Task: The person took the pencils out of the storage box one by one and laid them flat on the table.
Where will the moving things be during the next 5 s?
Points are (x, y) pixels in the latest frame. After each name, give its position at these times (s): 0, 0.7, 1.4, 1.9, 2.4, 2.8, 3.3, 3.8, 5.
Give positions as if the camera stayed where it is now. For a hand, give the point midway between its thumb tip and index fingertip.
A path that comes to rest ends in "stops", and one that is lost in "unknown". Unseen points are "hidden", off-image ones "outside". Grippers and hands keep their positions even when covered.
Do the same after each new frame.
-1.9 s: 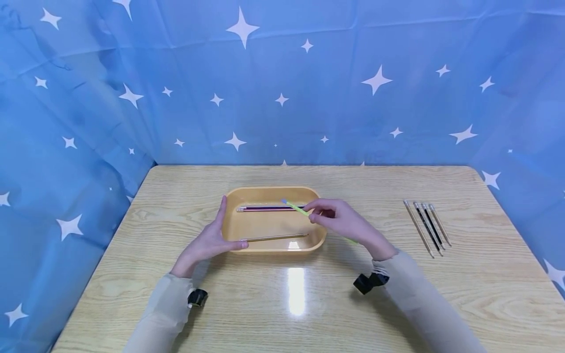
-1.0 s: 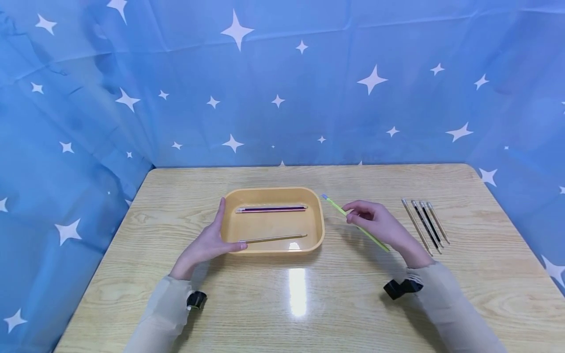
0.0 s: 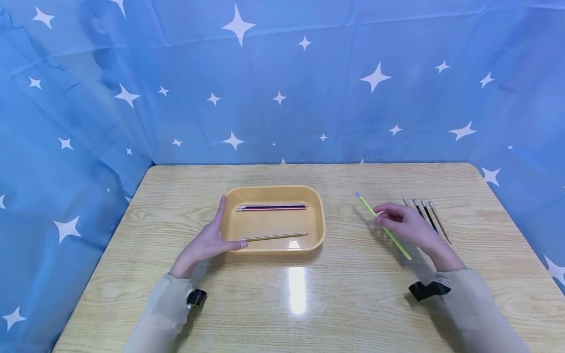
lime green pencil: (383, 226) (400, 222) (411, 221) (411, 222) (403, 226) stops
right hand: (382, 216) (403, 210) (414, 211) (414, 212) (409, 212) (396, 213) (369, 217) (348, 213) (299, 213)

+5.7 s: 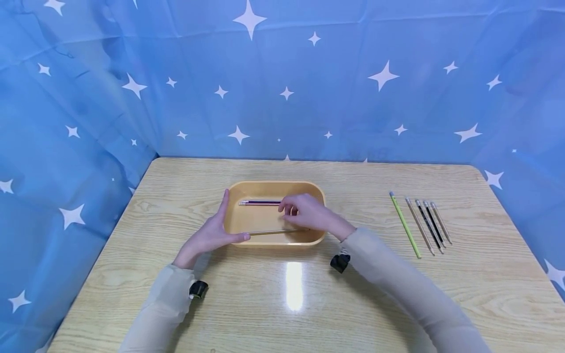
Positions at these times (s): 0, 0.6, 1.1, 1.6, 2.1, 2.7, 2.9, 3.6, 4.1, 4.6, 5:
gold pencil: (276, 231) (276, 231) (276, 231) (276, 232) (273, 225) (275, 215) (276, 212) (302, 200) (323, 190) (353, 202) (374, 211)
right hand: (289, 216) (277, 233) (276, 234) (275, 232) (273, 225) (276, 214) (279, 210) (307, 199) (329, 188) (358, 198) (380, 205)

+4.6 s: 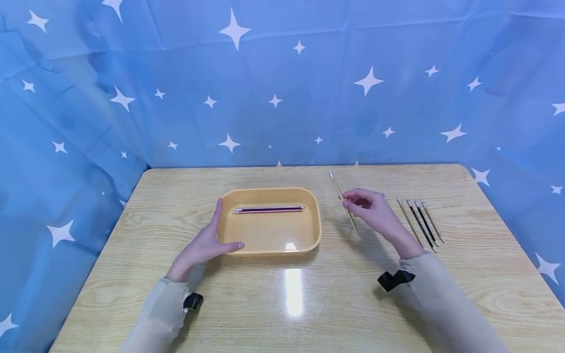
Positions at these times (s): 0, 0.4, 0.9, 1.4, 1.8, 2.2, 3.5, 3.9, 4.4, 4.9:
gold pencil: (344, 205) (366, 213) (380, 216) (385, 215) (386, 217) (385, 218) stops
right hand: (349, 200) (371, 207) (386, 211) (390, 211) (390, 211) (391, 212) (383, 215) (372, 215) (351, 215) (333, 211)

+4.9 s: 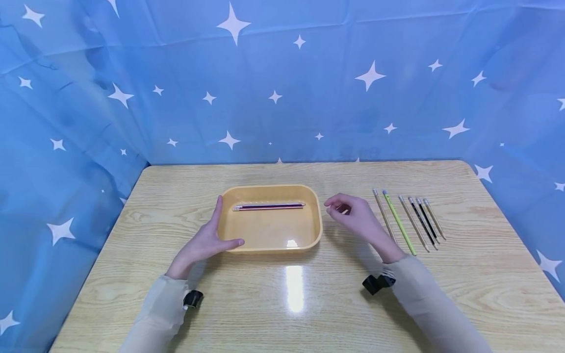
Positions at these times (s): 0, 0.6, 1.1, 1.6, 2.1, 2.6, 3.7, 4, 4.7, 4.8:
right hand: (334, 209) (311, 203) (298, 200) (289, 202) (287, 208) (281, 211) (281, 218) (282, 217) (277, 215) (276, 215)

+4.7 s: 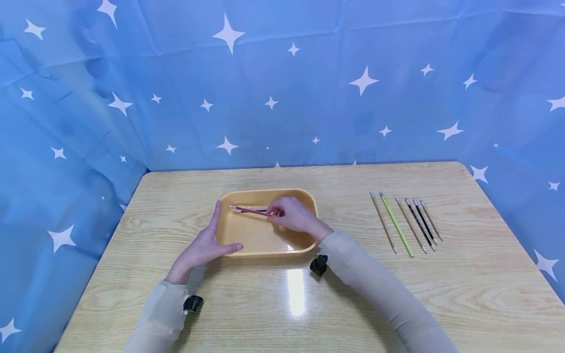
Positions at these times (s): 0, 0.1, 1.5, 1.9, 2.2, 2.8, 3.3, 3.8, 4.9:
red pencil: (265, 214) (264, 212) (283, 199) (299, 195) (318, 194) (344, 200) (367, 208) (381, 215) (377, 222)
right hand: (274, 219) (274, 218) (298, 203) (315, 201) (333, 201) (360, 206) (380, 213) (394, 217) (386, 227)

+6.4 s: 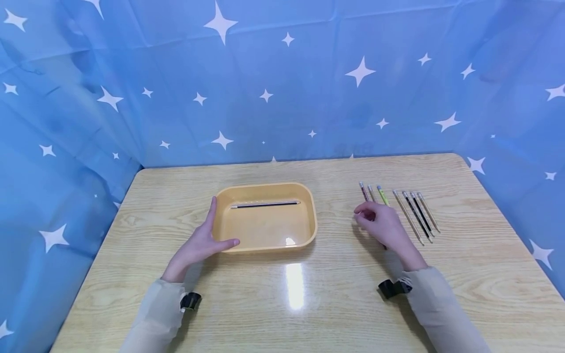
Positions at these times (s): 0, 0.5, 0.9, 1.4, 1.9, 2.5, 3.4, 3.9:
right hand: (363, 216) (342, 211) (325, 207) (299, 202) (286, 206) (275, 210) (270, 213) (276, 215)

